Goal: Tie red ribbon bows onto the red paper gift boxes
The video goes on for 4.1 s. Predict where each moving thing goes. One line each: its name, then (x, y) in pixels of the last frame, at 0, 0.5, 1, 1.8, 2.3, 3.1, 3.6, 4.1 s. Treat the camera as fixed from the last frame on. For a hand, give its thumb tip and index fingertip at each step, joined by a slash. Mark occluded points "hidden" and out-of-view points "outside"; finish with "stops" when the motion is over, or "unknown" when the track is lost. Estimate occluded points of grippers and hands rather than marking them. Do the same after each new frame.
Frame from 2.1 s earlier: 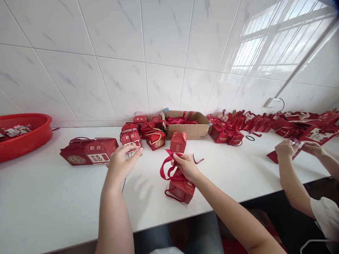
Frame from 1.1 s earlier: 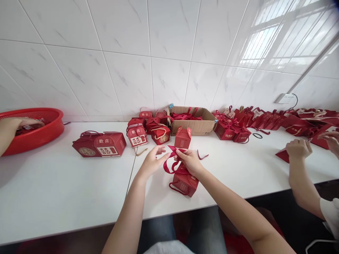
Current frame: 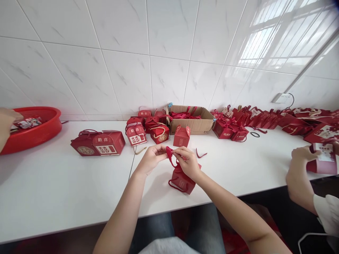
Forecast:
small red paper gift box: (184, 179) (187, 175) (187, 174) (185, 174) (189, 175) (198, 182) (192, 178) (192, 176)
red satin ribbon: (171, 155) (186, 145) (192, 150) (188, 167) (191, 167) (199, 161) (199, 166) (192, 167)
left hand: (171, 155)/(171, 152) (177, 143)/(176, 138) (169, 139)/(164, 132) (150, 153)/(147, 149) (148, 140)/(143, 135) (208, 123)/(202, 105) (185, 144)/(188, 140) (190, 167)/(193, 164)
right hand: (175, 153)/(169, 154) (199, 147)/(194, 140) (220, 155)/(217, 153) (234, 190)/(232, 188) (245, 180)/(245, 178) (216, 130)/(217, 120) (234, 142)/(234, 133) (194, 176)/(191, 162)

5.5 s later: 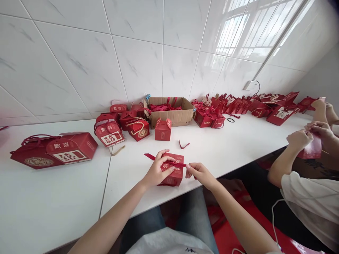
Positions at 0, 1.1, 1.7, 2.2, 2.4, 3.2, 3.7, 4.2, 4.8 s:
left hand: (174, 167)/(176, 163) (167, 160)/(168, 164) (163, 159)/(165, 163) (160, 154)/(164, 151) (165, 159)/(166, 157) (173, 155)/(174, 157) (171, 159)/(173, 155) (164, 163)/(162, 153) (140, 170)/(139, 174)
right hand: (186, 165)/(187, 178) (190, 163)/(185, 169) (191, 164)/(195, 176) (193, 160)/(185, 171) (188, 160)/(185, 173) (186, 164)/(181, 160) (176, 162)/(172, 162) (178, 159)/(174, 161) (197, 158)/(200, 170)

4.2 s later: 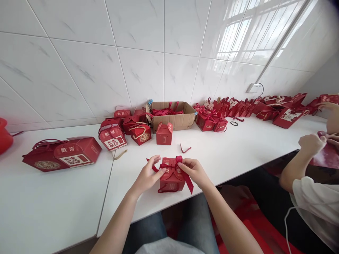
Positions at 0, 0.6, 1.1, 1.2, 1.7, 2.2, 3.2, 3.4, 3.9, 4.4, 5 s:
red satin ribbon: (175, 165) (172, 168) (172, 167) (172, 166) (174, 158) (173, 168) stops
left hand: (165, 167)/(162, 158) (140, 175)/(140, 178) (123, 161)/(120, 157) (128, 146)/(125, 139) (173, 127)/(169, 115) (130, 138)/(127, 129) (172, 166)/(174, 169) (171, 168)/(172, 171) (171, 167)/(171, 170) stops
right hand: (178, 163)/(174, 165) (198, 163)/(201, 175) (224, 151)/(201, 152) (225, 147)/(199, 147) (198, 154)/(185, 137) (218, 153)/(210, 145) (181, 168)/(177, 171) stops

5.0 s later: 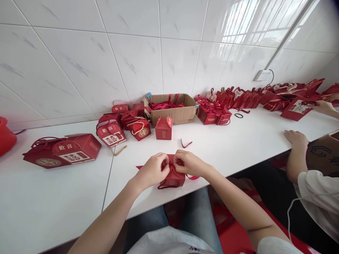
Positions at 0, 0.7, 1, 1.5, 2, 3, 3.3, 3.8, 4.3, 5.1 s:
red satin ribbon: (173, 166) (174, 166) (178, 169) (180, 170) (179, 169) (181, 168) (180, 168) (179, 166) (180, 165) (177, 164)
left hand: (167, 165)/(168, 167) (171, 164)/(170, 166) (172, 163)/(171, 166) (172, 163)/(171, 166) (172, 164)/(172, 167) (171, 166)/(172, 166) (171, 165)/(173, 165) (170, 165)/(171, 160) (175, 165)/(176, 164) (158, 164)/(158, 163)
right hand: (178, 165)/(178, 167) (177, 166)/(177, 167) (187, 166)/(190, 167) (186, 173)/(189, 179) (189, 175)/(194, 182) (193, 170)/(197, 177) (193, 167)/(196, 173) (204, 162)/(205, 162) (207, 161)/(208, 161) (209, 163)/(207, 161)

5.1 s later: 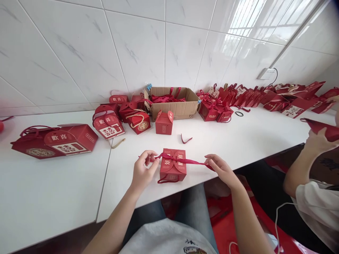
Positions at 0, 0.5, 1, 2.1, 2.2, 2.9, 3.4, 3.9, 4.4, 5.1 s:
red satin ribbon: (177, 159) (175, 159) (175, 160) (173, 159) (173, 161) (175, 161) (176, 162) (177, 160) (178, 160) (185, 161)
left hand: (158, 159)/(158, 158) (159, 158)/(163, 156) (153, 135)/(156, 136) (176, 127)/(172, 125) (157, 127)/(154, 126) (171, 161)/(169, 159) (172, 161)/(168, 164) (172, 162)/(168, 166) (171, 163)/(168, 167) (178, 161)/(175, 157)
right hand: (210, 160)/(207, 158) (197, 167)/(191, 168) (213, 144)/(211, 146) (192, 123)/(189, 125) (204, 126)/(201, 129) (180, 163)/(186, 165) (183, 166)/(195, 167) (184, 161)/(193, 167) (184, 159)/(191, 163) (189, 163)/(182, 158)

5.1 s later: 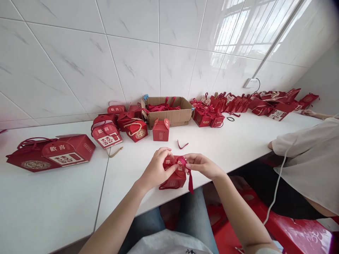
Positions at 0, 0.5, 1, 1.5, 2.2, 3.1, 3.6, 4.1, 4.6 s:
red satin ribbon: (182, 164) (179, 162) (175, 163) (177, 161) (176, 160) (173, 163) (175, 161) stops
left hand: (176, 164)/(173, 161) (176, 159)/(177, 159) (164, 166)/(158, 174) (178, 153)/(176, 158) (173, 163)/(169, 164) (174, 163)/(172, 157) (174, 162)/(171, 156) (174, 160)/(171, 143) (173, 160)/(173, 144)
right hand: (186, 165)/(180, 161) (177, 164)/(173, 161) (175, 161)/(174, 164) (176, 165)/(173, 170) (176, 162)/(177, 162) (175, 168)/(176, 154) (178, 165)/(174, 154) (179, 163)/(174, 156) (178, 163)/(176, 163)

